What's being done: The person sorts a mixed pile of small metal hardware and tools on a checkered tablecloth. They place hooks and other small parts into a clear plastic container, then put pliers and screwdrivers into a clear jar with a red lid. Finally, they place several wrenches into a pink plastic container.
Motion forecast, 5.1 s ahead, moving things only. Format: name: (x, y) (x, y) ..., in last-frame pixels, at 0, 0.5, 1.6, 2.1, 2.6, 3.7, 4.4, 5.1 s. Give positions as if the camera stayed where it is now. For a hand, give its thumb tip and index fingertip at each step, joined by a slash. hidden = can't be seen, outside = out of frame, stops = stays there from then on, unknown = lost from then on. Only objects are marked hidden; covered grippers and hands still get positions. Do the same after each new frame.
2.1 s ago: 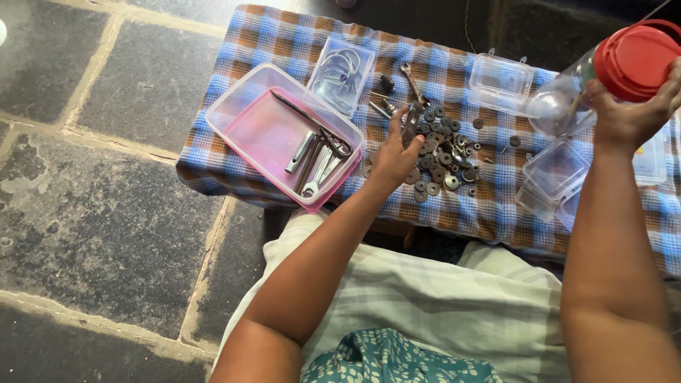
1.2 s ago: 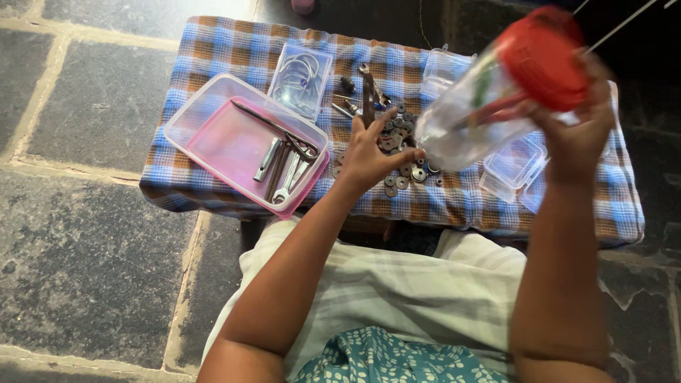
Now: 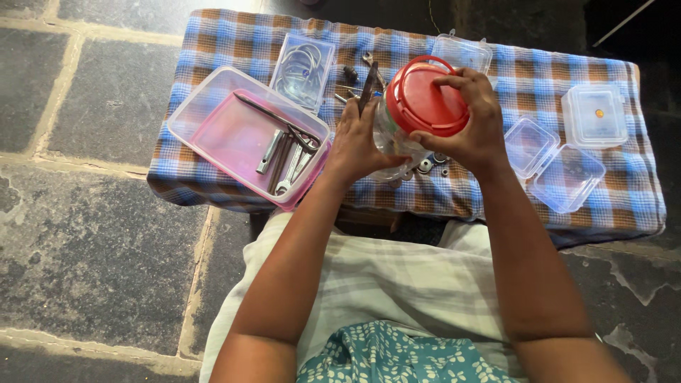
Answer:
clear jar with red lid: (417, 112) (407, 114) (561, 54) (547, 38) (520, 57) stops
dark flat metal tool: (368, 86) (357, 86) (265, 127) hidden hidden hidden hidden hidden
open-ended metal wrench: (376, 70) (376, 70) (376, 70) (376, 70) (362, 65) (239, 87) (246, 128) (224, 142)
left hand: (406, 165)/(373, 97) (397, 156)/(366, 86) (257, 133)/(253, 136) (266, 99)/(268, 92) (294, 82)/(294, 73) (243, 95)/(239, 99) (235, 132)/(228, 129) (286, 93)/(264, 79)
right hand: (413, 138)/(441, 83) (403, 142)/(438, 77) (544, 60)/(624, 27) (490, 49)/(506, 33) (379, 87)/(387, 82) (388, 123)/(390, 105) (392, 120)/(393, 106) (378, 142)/(381, 127)

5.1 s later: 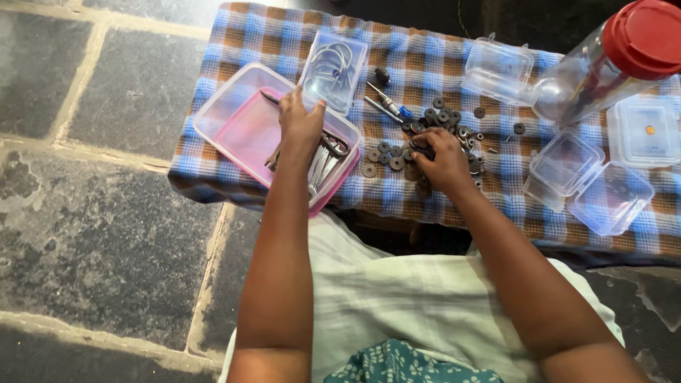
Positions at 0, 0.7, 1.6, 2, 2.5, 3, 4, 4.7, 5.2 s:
small blue-handled screwdriver: (396, 103) (390, 111) (272, 114) (265, 129) (256, 148) stops
short silver screwdriver bit: (389, 104) (389, 104) (389, 104) (389, 104) (389, 104) (378, 104) (261, 121) (258, 130) (257, 137)
left hand: (322, 102)/(300, 86) (326, 95)/(314, 81) (277, 129)/(271, 130) (260, 142)/(257, 138) (310, 89)/(314, 80) (318, 87)/(317, 79) (262, 123)/(258, 122) (292, 98)/(293, 92) (297, 86)/(296, 80)
right hand: (413, 155)/(417, 140) (397, 125)/(406, 117) (407, 144)/(408, 126) (411, 141)/(412, 127) (403, 143)/(403, 133) (379, 111)/(384, 106) (412, 139)/(421, 138) (397, 124)/(403, 125) (371, 74)/(374, 62)

